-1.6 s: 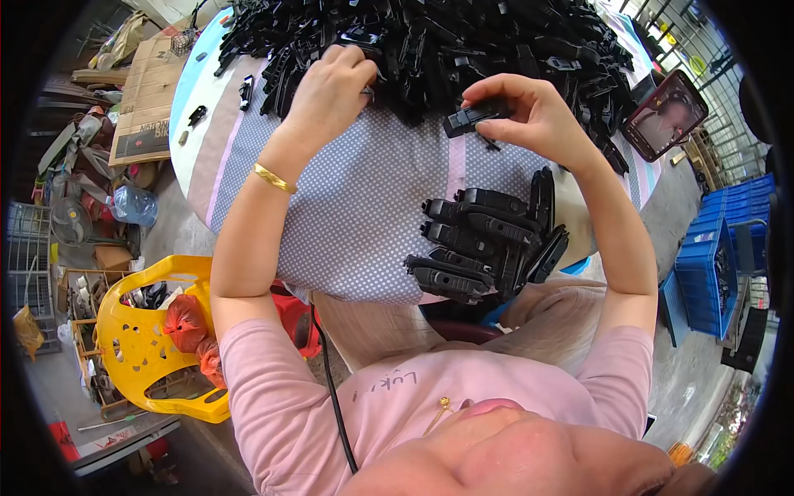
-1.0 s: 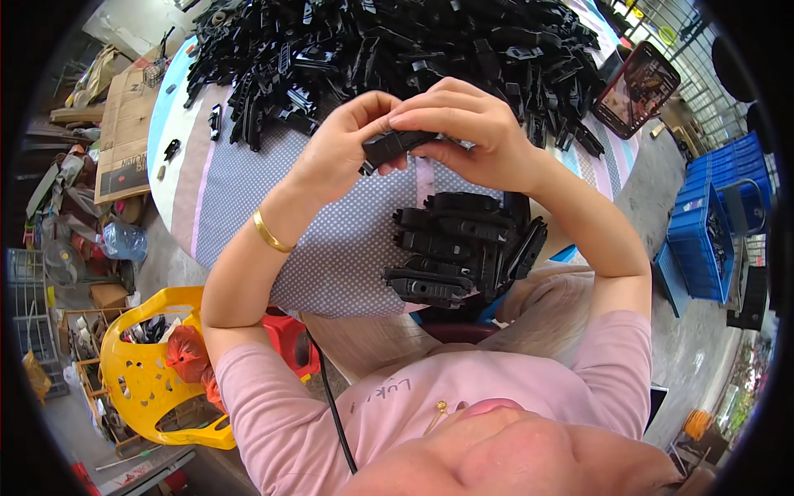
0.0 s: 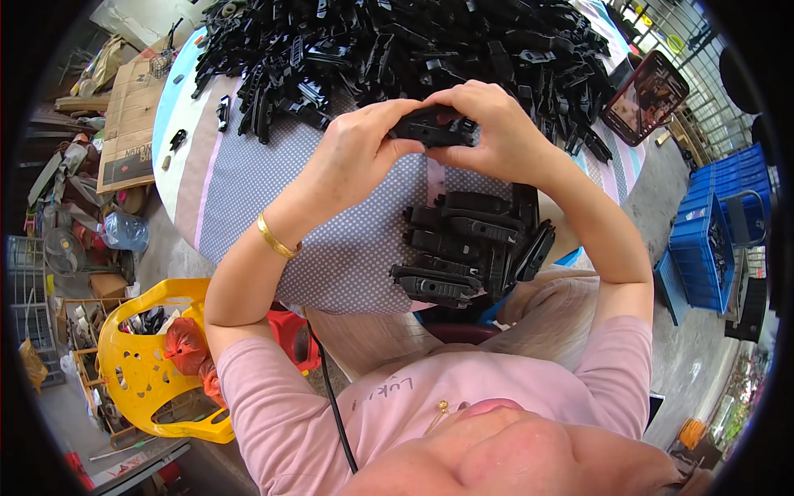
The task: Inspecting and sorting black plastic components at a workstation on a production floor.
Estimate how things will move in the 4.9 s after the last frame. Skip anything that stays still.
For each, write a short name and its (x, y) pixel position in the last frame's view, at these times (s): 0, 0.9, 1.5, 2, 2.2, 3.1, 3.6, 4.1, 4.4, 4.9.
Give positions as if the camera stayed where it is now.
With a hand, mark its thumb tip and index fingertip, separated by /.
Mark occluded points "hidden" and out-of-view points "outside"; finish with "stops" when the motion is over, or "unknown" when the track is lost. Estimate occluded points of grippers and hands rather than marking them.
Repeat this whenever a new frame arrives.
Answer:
black plastic housing: (433, 128) (457, 213) stops
black plastic housing: hidden (439, 141) (429, 145) (445, 124) (433, 147) (435, 134) (433, 185) stops
black plastic housing: hidden hidden hidden hidden hidden hidden hidden (471, 111) (458, 96) (426, 110)
black plastic cover strip: hidden hidden hidden (399, 116) (394, 140) hidden hidden hidden hidden hidden
black plastic cover strip: hidden hidden hidden hidden (295, 135) (295, 135) (302, 139) (389, 115) (394, 113) hidden
left hand: (414, 147)/(421, 108) (327, 97)/(330, 91) (333, 113)/(338, 110) (378, 80)/(406, 86) (403, 101)/(420, 110) (422, 153)/(423, 114) (301, 148)/(306, 120) (398, 113)/(401, 110) (417, 120)/(413, 94) (426, 126)/(414, 76)
right hand: (440, 151)/(432, 104) (434, 152)/(434, 131) (447, 153)/(430, 127) (443, 143)/(435, 101) (435, 157)/(422, 132) (448, 156)/(432, 112) (452, 186)/(447, 161) (471, 116)/(467, 96) (450, 114)/(455, 83) (438, 124)/(424, 88)

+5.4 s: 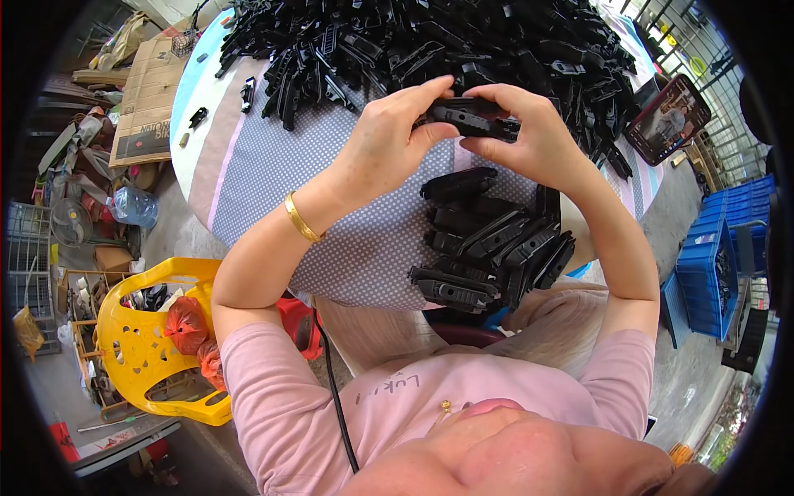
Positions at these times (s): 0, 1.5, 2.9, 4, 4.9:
black plastic housing: (471, 118) (462, 185) stops
black plastic housing: hidden (458, 131) (465, 136) (438, 153) (438, 153)
left hand: (449, 128)/(453, 78) (441, 97)/(442, 115) (453, 157)/(462, 118) (425, 87)/(439, 101) (446, 141)/(452, 98)
right hand: (470, 147)/(468, 99) (463, 138)/(454, 106) (476, 155)/(473, 124) (465, 123)/(447, 90) (472, 149)/(462, 92)

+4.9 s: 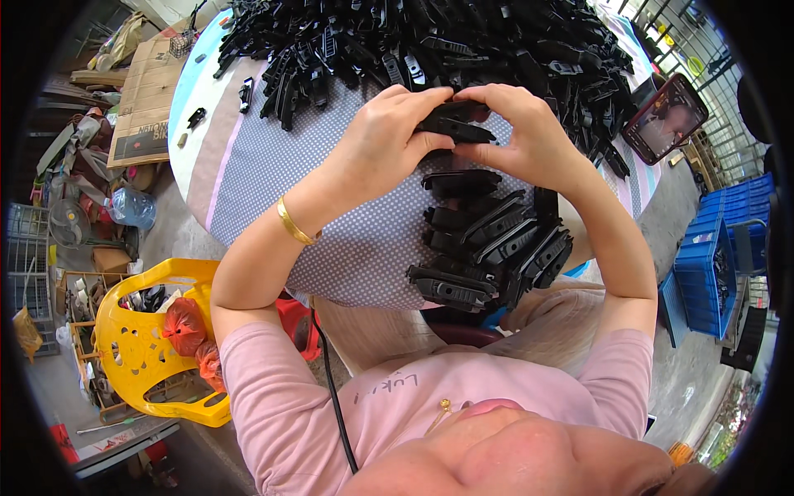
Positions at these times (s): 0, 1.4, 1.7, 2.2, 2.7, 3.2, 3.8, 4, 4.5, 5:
black plastic housing: (454, 126) (465, 200) stops
black plastic housing: hidden (448, 110) (456, 98) (438, 119) (458, 129) (478, 173) stops
black plastic housing: hidden hidden hidden hidden hidden hidden (501, 96) (483, 84) (453, 95) (441, 105)
black plastic cover strip: hidden (410, 129) (414, 110) hidden hidden hidden hidden hidden hidden hidden
left hand: (445, 140)/(450, 97) (424, 150)/(417, 131) (427, 130)/(429, 109) (430, 138)/(434, 105) (443, 146)/(447, 113) (417, 133)/(419, 120) (362, 71)/(363, 50) (395, 68)/(378, 48) (422, 80)/(430, 82) (433, 95)/(442, 91)
right hand: (470, 148)/(460, 92) (458, 126)/(452, 95) (482, 110)/(462, 87) (467, 131)/(451, 103) (472, 148)/(467, 113) (464, 110)/(475, 90) (507, 101)/(497, 68) (502, 86)/(489, 68) (481, 102)/(469, 77) (462, 138)/(448, 114)

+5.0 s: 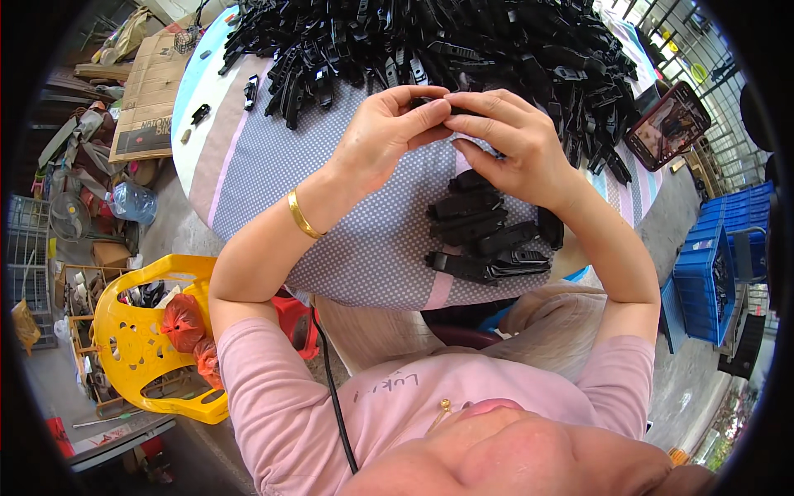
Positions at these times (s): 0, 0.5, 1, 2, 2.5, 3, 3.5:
black plastic housing: (447, 108) (463, 119) (452, 181) (456, 191) stops
black plastic housing: hidden hidden hidden (424, 153) (469, 84) (467, 100) (456, 110)
left hand: (438, 98)/(447, 94) (454, 137)/(449, 100) (295, 56)/(265, 48) (382, 62)/(361, 49) (424, 77)/(425, 62) (449, 108)/(450, 78) (433, 110)/(440, 84)
right hand: (467, 141)/(453, 117) (471, 145)/(468, 102) (460, 183)/(450, 162) (448, 154)/(423, 140) (489, 92)/(475, 70) (469, 117)/(463, 79) (469, 127)/(462, 90)

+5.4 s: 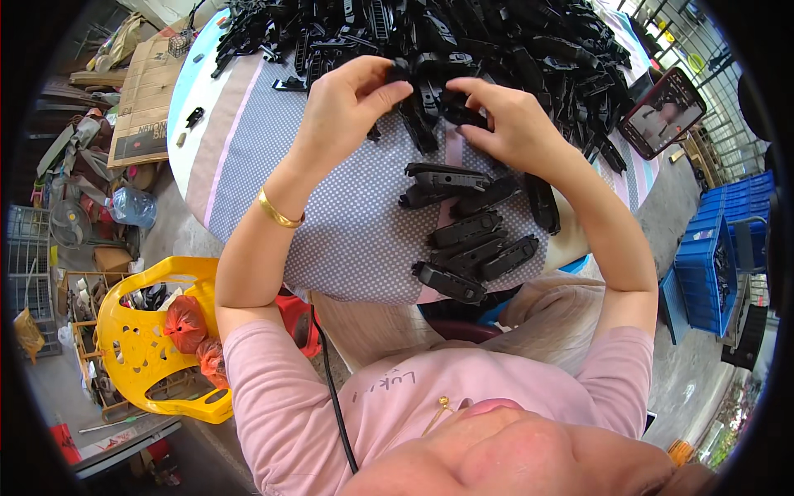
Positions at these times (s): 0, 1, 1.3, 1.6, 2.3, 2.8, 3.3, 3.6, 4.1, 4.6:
black plastic housing: (462, 112) (452, 108) (447, 102) (451, 104) (453, 180) stops
black plastic housing: hidden hidden hidden hidden (430, 128) (440, 87) (433, 99) (444, 108) (451, 110) (435, 176)
left hand: (400, 92)/(398, 81) (450, 110)/(444, 83) (432, 112)/(433, 78) (430, 117)/(437, 84) (379, 91)/(388, 70) (407, 91)/(414, 75) (432, 115)/(432, 84) (436, 116)/(442, 83) (440, 121)/(448, 88) (359, 60)/(350, 49)
right hand: (462, 121)/(451, 86) (455, 126)/(453, 80) (454, 132)/(456, 82) (465, 133)/(463, 96) (421, 154)/(426, 128) (463, 102)/(443, 75) (456, 104)/(441, 81) (448, 141)/(450, 89) (453, 137)/(458, 93) (449, 171)/(439, 152)

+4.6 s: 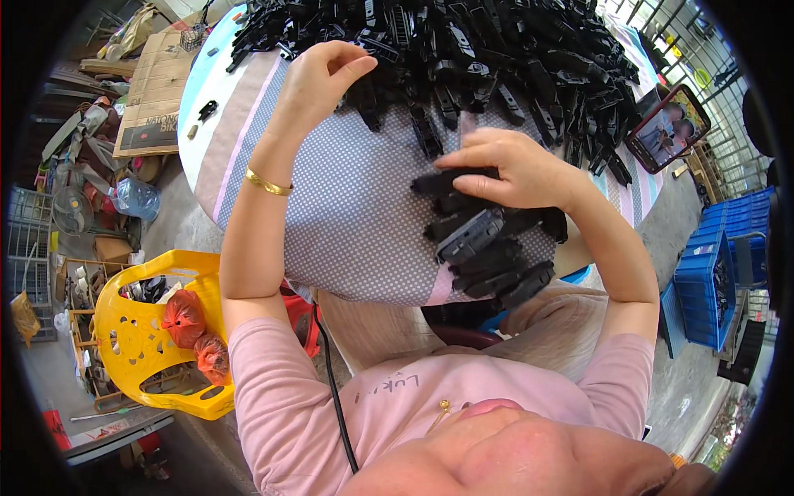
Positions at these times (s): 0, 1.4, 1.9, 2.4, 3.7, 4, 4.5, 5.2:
black plastic housing: (449, 181) (463, 207) stops
black plastic housing: hidden (436, 108) (441, 114) (476, 182) (456, 180) stops
black plastic housing: hidden hidden hidden (449, 103) (443, 89) (448, 93) (443, 98) (459, 157)
left hand: (379, 64)/(370, 53) (445, 115)/(438, 107) (437, 131)/(439, 101) (455, 198)/(470, 172) (431, 105)/(430, 85) (435, 100)/(430, 77) (431, 110)/(437, 77) (377, 116)/(361, 74)
right hand: (462, 177)/(452, 158) (449, 115)/(434, 96) (456, 135)/(452, 95) (453, 104)/(458, 84) (455, 106)/(454, 74) (453, 109)/(458, 80) (449, 122)/(448, 83) (458, 119)/(471, 104)

